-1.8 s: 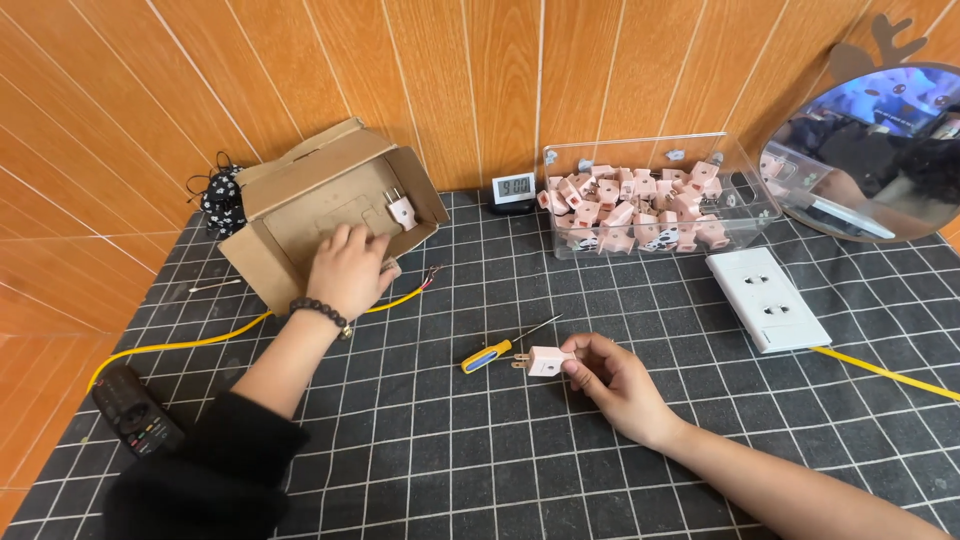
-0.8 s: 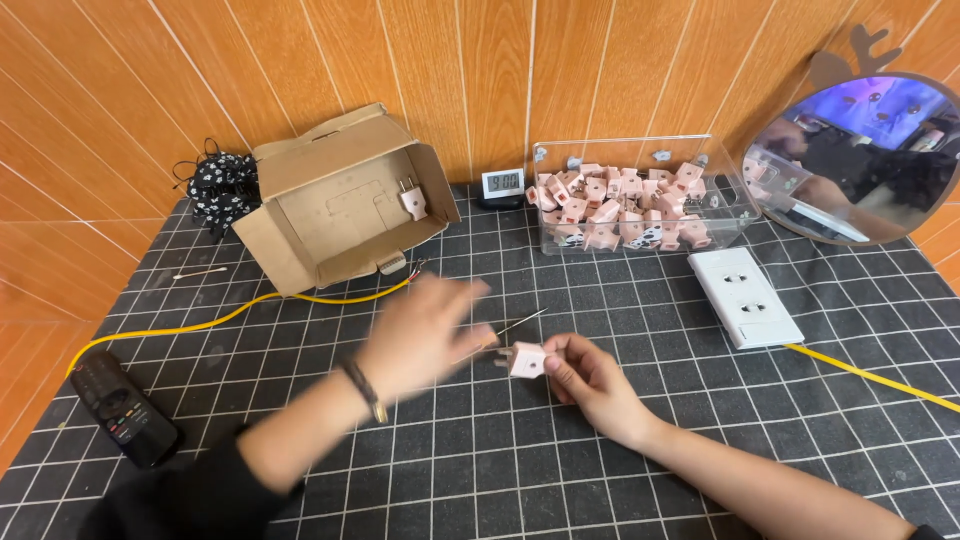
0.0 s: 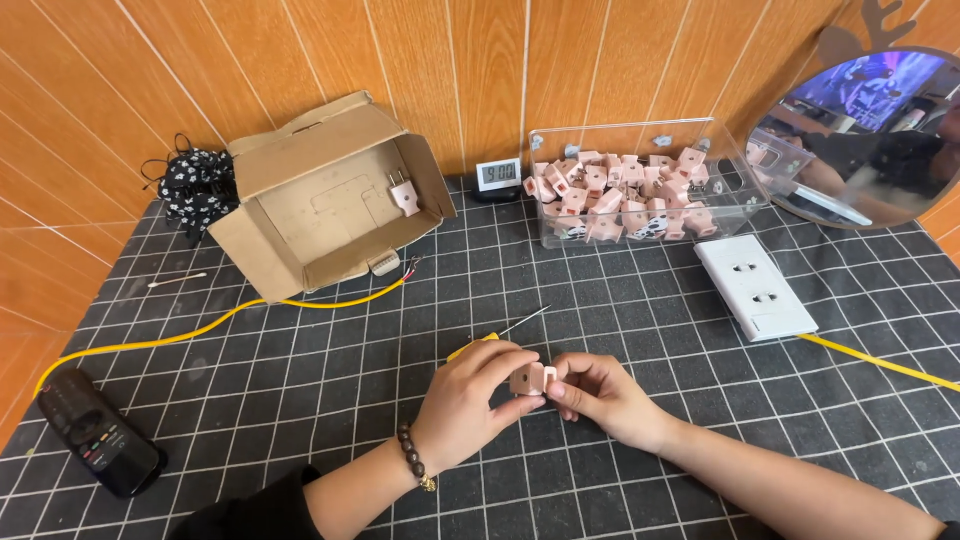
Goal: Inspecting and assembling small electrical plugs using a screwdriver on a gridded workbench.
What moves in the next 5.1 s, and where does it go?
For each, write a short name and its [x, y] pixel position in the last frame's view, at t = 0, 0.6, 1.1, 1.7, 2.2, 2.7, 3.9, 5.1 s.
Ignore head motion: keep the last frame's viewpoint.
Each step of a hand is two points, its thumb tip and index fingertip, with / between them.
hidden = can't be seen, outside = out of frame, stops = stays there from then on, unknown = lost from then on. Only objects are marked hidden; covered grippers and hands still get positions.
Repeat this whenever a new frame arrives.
pink electrical plug: [531, 380] [532, 383] [528, 379] [540, 359] [544, 366] [536, 358] [560, 389] [537, 373]
left hand: [541, 396]/[534, 359] [544, 405]/[532, 354] [546, 406]/[538, 364] [525, 379]/[525, 349] [527, 381]/[528, 401] [503, 354]/[529, 388] [555, 424]/[553, 421] [534, 387]/[520, 379]
right hand: [550, 390]/[555, 401] [557, 376]/[538, 394] [550, 385]/[536, 400] [567, 371]/[548, 358] [563, 366]/[556, 373] [562, 382]/[550, 353] [558, 413]/[571, 387] [553, 380]/[556, 411]

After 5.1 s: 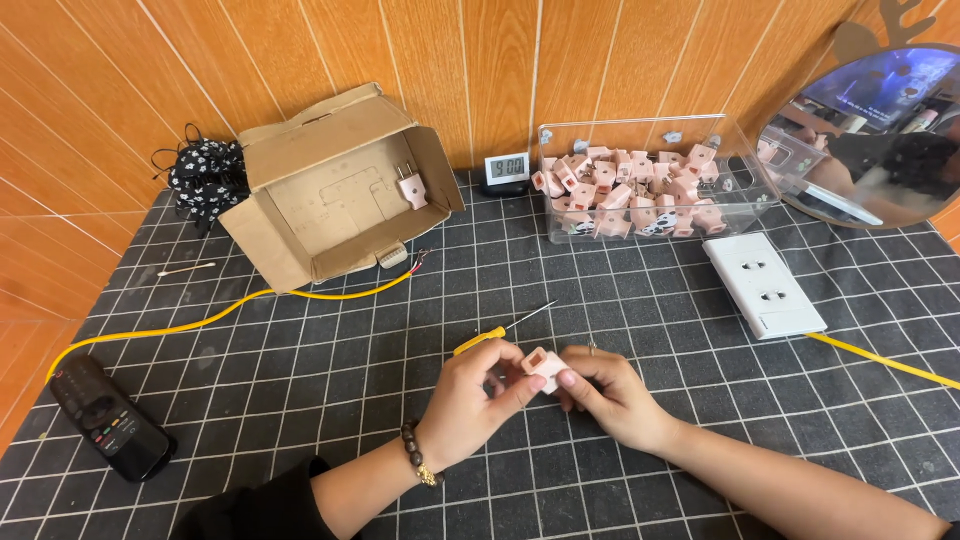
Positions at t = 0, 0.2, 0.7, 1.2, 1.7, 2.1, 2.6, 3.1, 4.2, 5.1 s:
pink electrical plug: [545, 368] [550, 360] [598, 319] [595, 323] [582, 329] [578, 331] [557, 358] [572, 351] [565, 367] [627, 303]
yellow and blue screwdriver: [486, 337] [486, 337] [496, 339] [531, 355] [511, 343] [516, 343] [468, 343] [501, 365] [482, 372] [427, 296]
left hand: [542, 382]/[528, 374] [544, 389]/[534, 373] [475, 350]/[488, 319] [525, 369]/[524, 356] [495, 360]/[520, 344] [506, 357]/[524, 339] [489, 342]/[498, 339] [507, 372]/[523, 357] [490, 378]/[490, 369] [437, 302]/[446, 280]
right hand: [561, 375]/[563, 406] [564, 360]/[536, 355] [611, 305]/[590, 306] [604, 310]/[587, 307] [589, 330]/[593, 319] [583, 329]/[586, 322] [558, 361]/[566, 345] [557, 355]/[547, 348] [553, 367]/[538, 380] [651, 286]/[596, 293]

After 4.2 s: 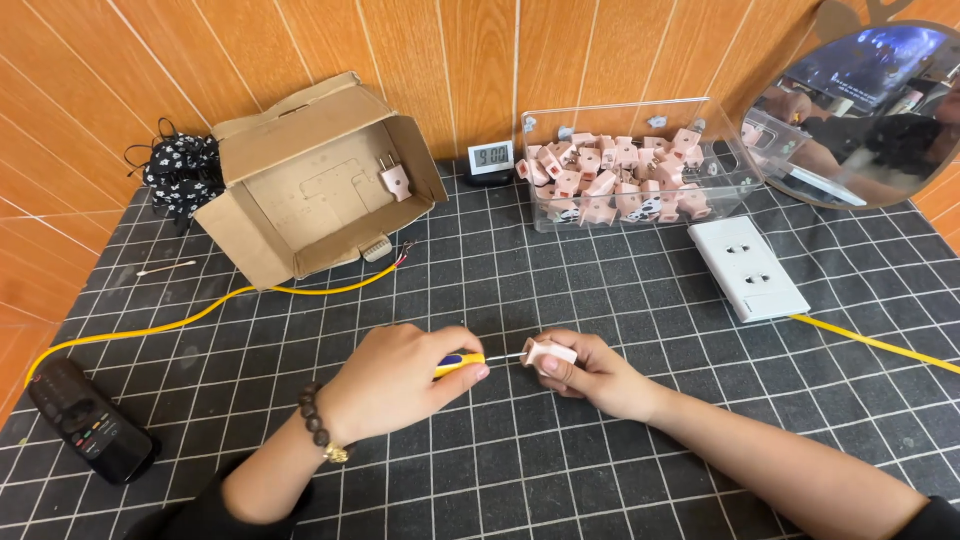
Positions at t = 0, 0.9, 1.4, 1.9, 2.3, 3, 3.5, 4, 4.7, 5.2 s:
pink electrical plug: [549, 354] [609, 288] [540, 337] [520, 401] [409, 213] [377, 190] stops
yellow and blue screwdriver: [462, 361] [404, 286] [477, 324] [461, 341] [461, 341] [461, 341] [470, 338] [472, 398] [461, 397] [459, 356]
pink electrical plug: hidden hidden hidden hidden hidden hidden hidden hidden [587, 181] [556, 303]
left hand: [473, 367]/[475, 359] [417, 293]/[426, 271] [485, 344]/[489, 317] [528, 438]/[541, 389] [407, 224]/[412, 215] [359, 198]/[350, 173] [443, 371]/[470, 343] [467, 436]/[481, 400] [470, 403]/[473, 390] [448, 348]/[468, 336]
right hand: [538, 355]/[524, 368] [633, 271]/[579, 280] [539, 364]/[539, 316] [540, 418]/[515, 408] [532, 414]/[540, 341] [536, 404]/[537, 332] [534, 386]/[526, 347] [544, 182]/[551, 163] [591, 201]/[581, 186] [555, 312]/[545, 286]

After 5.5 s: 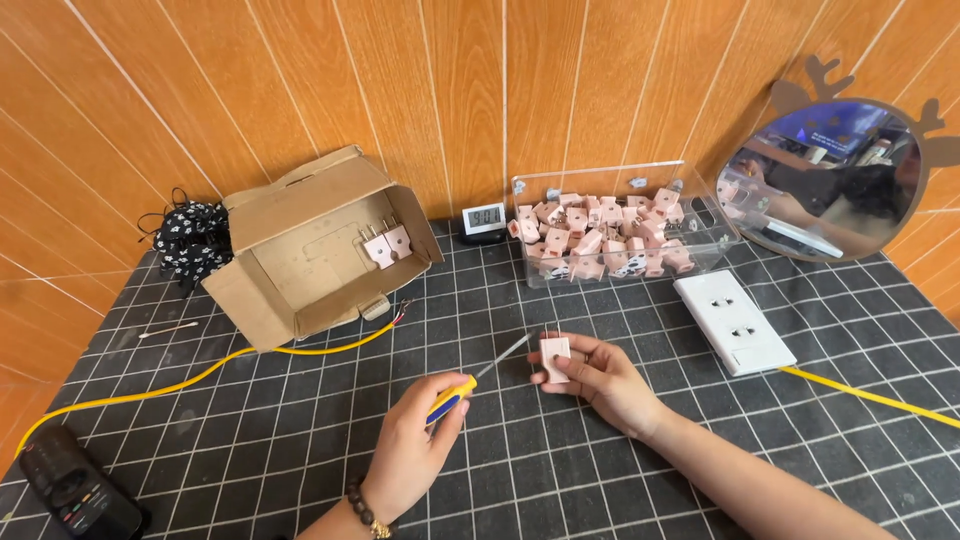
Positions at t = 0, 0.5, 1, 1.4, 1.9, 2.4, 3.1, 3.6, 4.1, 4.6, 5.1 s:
pink electrical plug: [555, 359] [553, 362] [558, 368] [558, 369] [554, 368] [556, 368] [552, 377] [556, 371] [553, 379] stops
left hand: [465, 406]/[468, 381] [467, 412]/[473, 381] [469, 413]/[477, 390] [470, 413]/[484, 396] [462, 417]/[478, 391] [465, 412]/[476, 378] [452, 402]/[475, 404] [475, 419]/[479, 390] [464, 410]/[471, 390] [453, 399]/[464, 395] [454, 400]/[472, 411]
right hand: [559, 362]/[538, 339] [563, 367]/[543, 336] [557, 375]/[538, 352] [574, 352]/[537, 348] [562, 370]/[535, 363] [558, 374]/[542, 349] [554, 384]/[542, 356] [557, 382]/[547, 352] [552, 389]/[546, 357] stops

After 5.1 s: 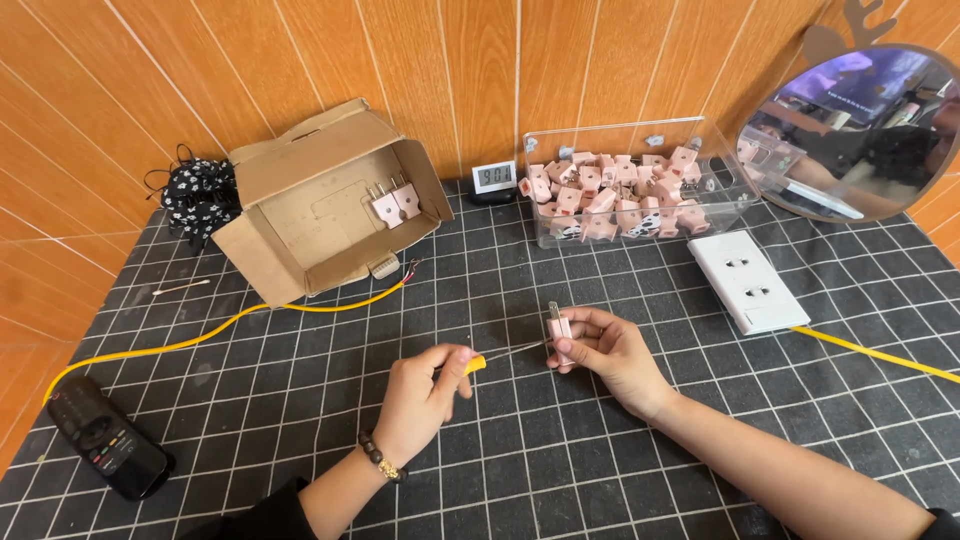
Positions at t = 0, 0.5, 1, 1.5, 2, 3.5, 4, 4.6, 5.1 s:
pink electrical plug: [559, 339] [563, 337] [566, 336] [558, 336] [564, 339] [563, 332] [555, 321] [564, 311] [596, 304]
left hand: [464, 353]/[481, 365] [478, 369]/[480, 339] [475, 365]/[483, 350] [466, 356]/[478, 347] [460, 351]/[476, 359] [475, 362]/[478, 344] stops
right hand: [560, 347]/[553, 316] [561, 345]/[553, 315] [560, 345]/[554, 316] [559, 343]/[553, 315] [559, 347]/[556, 320] [560, 336]/[557, 314] [567, 333]/[556, 309] [569, 339]/[569, 296] [588, 320]/[579, 287]

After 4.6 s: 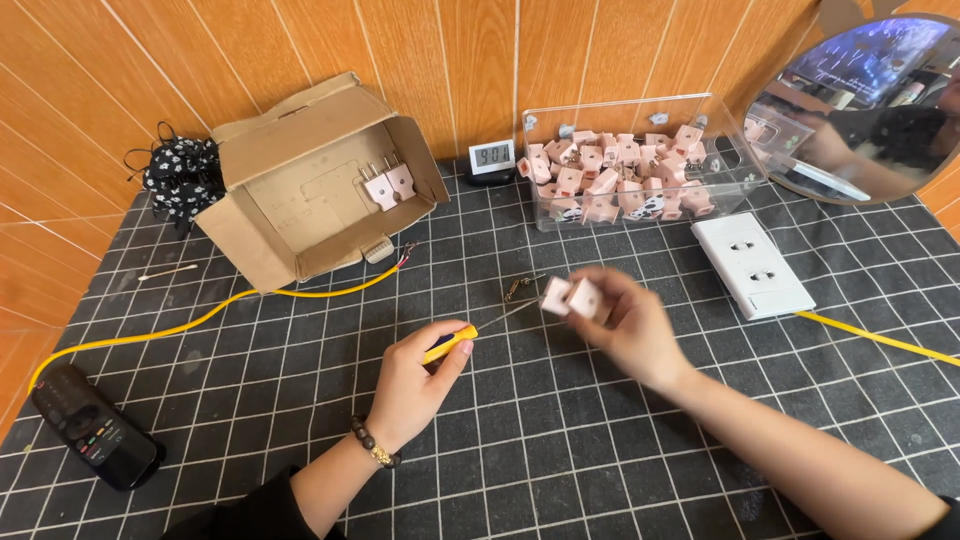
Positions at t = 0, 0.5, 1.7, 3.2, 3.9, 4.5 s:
pink electrical plug: [573, 299] [596, 292] [633, 268] stops
pink plug casing half: hidden hidden [616, 255] [638, 264] stops
metal plug prong: [514, 287] [514, 287] [514, 287] [514, 287] [518, 298] [520, 314]
right hand: [571, 324]/[571, 280] [589, 305]/[581, 271] [633, 276]/[629, 262] [539, 364]/[531, 289] [520, 375]/[507, 310] [525, 372]/[520, 330]

